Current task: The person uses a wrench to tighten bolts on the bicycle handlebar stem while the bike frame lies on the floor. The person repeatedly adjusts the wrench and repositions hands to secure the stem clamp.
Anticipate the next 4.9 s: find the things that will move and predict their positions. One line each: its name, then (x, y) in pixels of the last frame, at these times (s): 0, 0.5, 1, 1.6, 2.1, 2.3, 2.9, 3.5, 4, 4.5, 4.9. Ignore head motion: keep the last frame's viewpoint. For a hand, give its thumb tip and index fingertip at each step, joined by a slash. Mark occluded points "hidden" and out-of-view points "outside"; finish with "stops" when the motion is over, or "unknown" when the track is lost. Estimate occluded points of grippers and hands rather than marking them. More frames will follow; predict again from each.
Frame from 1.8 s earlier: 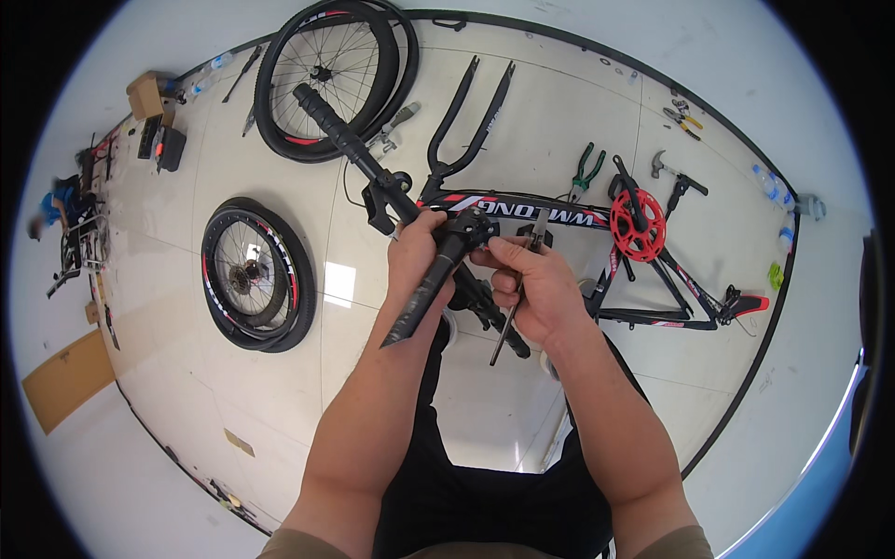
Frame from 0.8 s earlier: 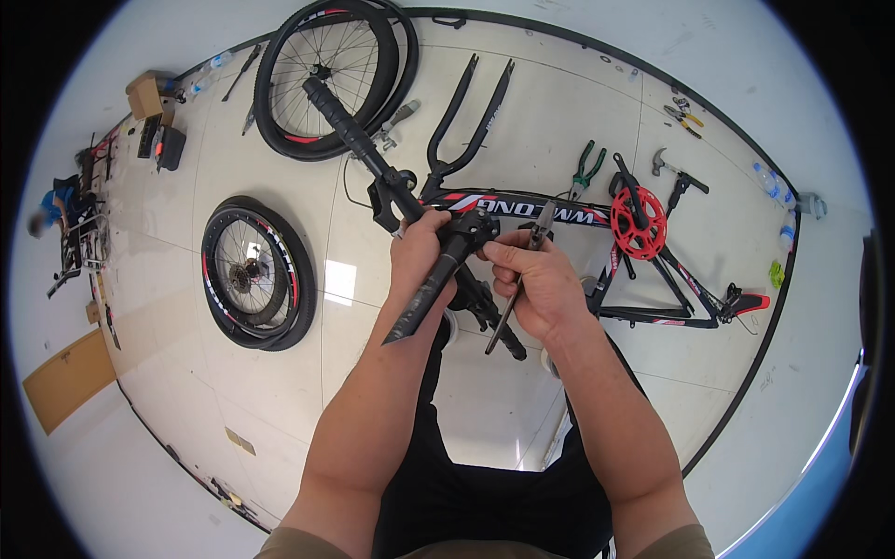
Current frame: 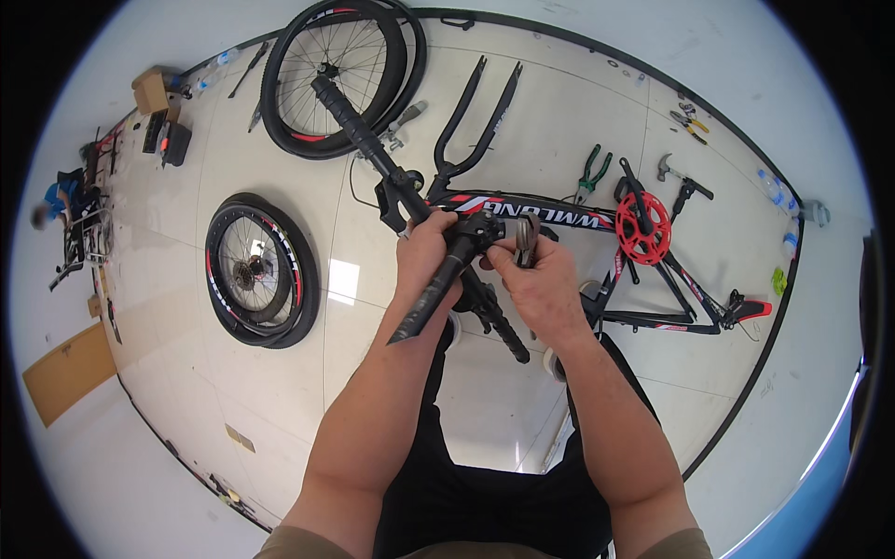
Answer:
black bicycle handlebar with stem: (459, 243) (458, 243) (467, 252) (465, 248) (458, 257) (453, 249) (449, 242) (463, 225) stops
adjustable wrench: (527, 260) (528, 263) (535, 263) (526, 266) (516, 280) (510, 282) (508, 283) (525, 254) (522, 256) stops
left hand: (453, 215)/(447, 215) (444, 209)/(449, 214) (483, 215)/(489, 224) (474, 217)/(481, 222) (465, 245)/(466, 248) (462, 289)/(451, 272) (447, 271)/(451, 224) (462, 258)/(473, 216) stops
right hand: (490, 251)/(492, 256) (491, 248)/(491, 251) (502, 250)/(502, 249) (493, 259)/(495, 252) (490, 272)/(490, 259) (485, 278)/(484, 264) (479, 273)/(481, 264) (513, 260)/(519, 266) (518, 261)/(520, 261) (519, 263)/(515, 242) (515, 266)/(514, 244)

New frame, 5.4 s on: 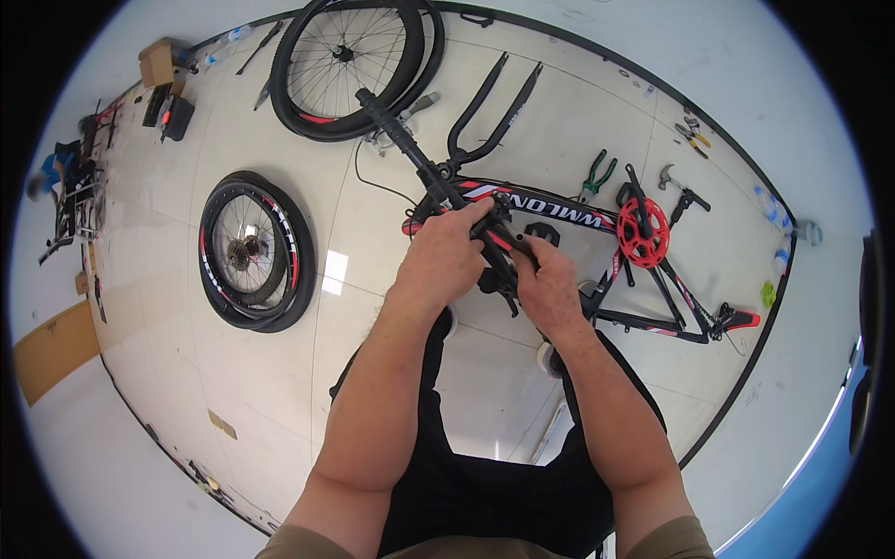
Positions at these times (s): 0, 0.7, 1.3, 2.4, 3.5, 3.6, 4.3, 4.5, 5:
adjustable wrench: (527, 253) (527, 250) (521, 251) (533, 283) (531, 283) (531, 283) (538, 292) (540, 289) (522, 246)
right hand: (517, 252)/(519, 242) (519, 252)/(519, 240) (509, 252)/(508, 258) (510, 244)/(511, 258) (513, 244)/(512, 257) (513, 245)/(512, 258) (522, 242)/(514, 259) (522, 249)/(516, 262) (525, 254)/(521, 250)

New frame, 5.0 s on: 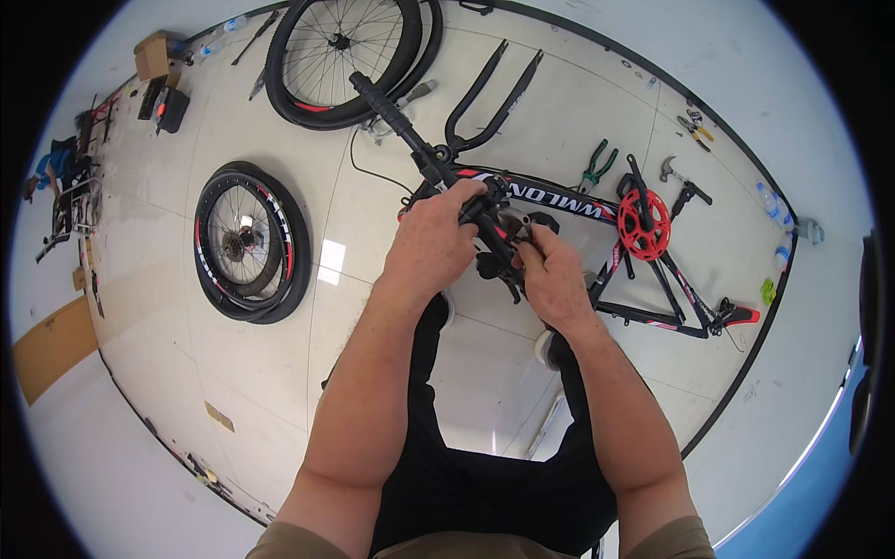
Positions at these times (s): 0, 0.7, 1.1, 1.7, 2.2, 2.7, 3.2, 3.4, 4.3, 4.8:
adjustable wrench: (522, 236) (521, 233) (520, 233) (525, 241) (526, 240) (526, 240) (523, 234) (519, 233) (518, 248) (519, 259)
right hand: (525, 245)/(521, 240) (521, 241)/(515, 240) (517, 242)/(514, 247) (513, 242)/(516, 234) (508, 242)/(515, 240) (511, 241)/(516, 236) (512, 237)/(518, 238) (515, 231)/(517, 231) (524, 212)/(507, 232) (520, 219)/(505, 236)

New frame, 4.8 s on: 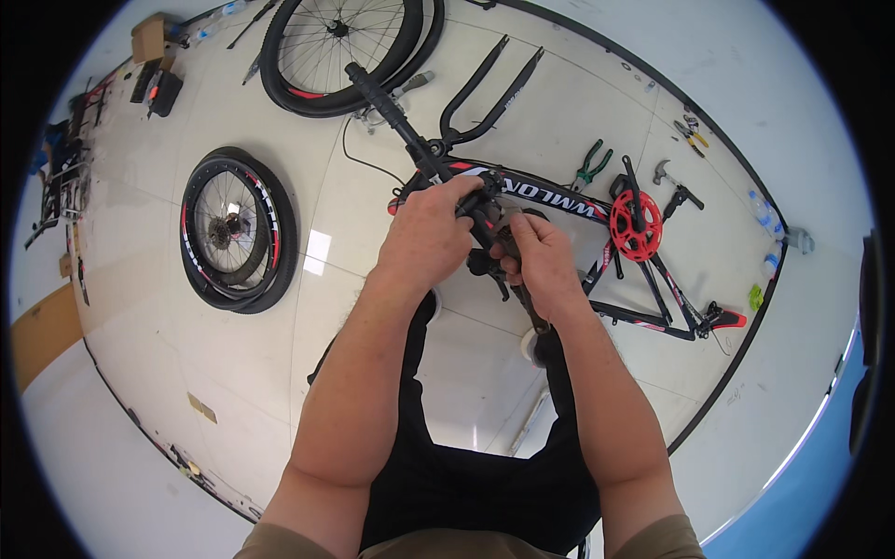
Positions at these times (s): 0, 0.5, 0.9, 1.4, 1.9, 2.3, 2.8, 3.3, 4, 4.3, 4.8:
adjustable wrench: (512, 254) (517, 226) (518, 223) (517, 223) (513, 227) (511, 238) (512, 229) stops
right hand: (515, 214)/(498, 231) (513, 226)/(508, 223) (508, 228)/(507, 209) (507, 223)/(505, 209) (511, 216)/(504, 218) (515, 213)/(497, 228) (506, 225)/(496, 228) (507, 237)/(496, 233) (507, 235)/(502, 211) stops

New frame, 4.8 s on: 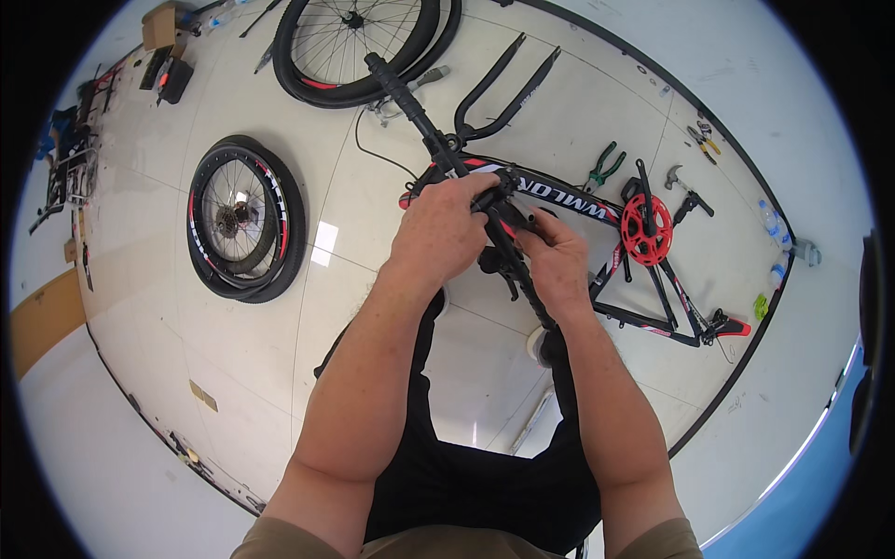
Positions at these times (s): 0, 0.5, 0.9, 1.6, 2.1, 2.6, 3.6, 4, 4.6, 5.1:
right hand: (521, 233)/(517, 209) (519, 223)/(516, 211) (525, 217)/(521, 213) (523, 208)/(511, 232) (508, 227)/(501, 237) (508, 232)/(508, 241) (515, 227)/(519, 230) (520, 227)/(522, 226) (529, 231)/(533, 202) (527, 231)/(531, 201)

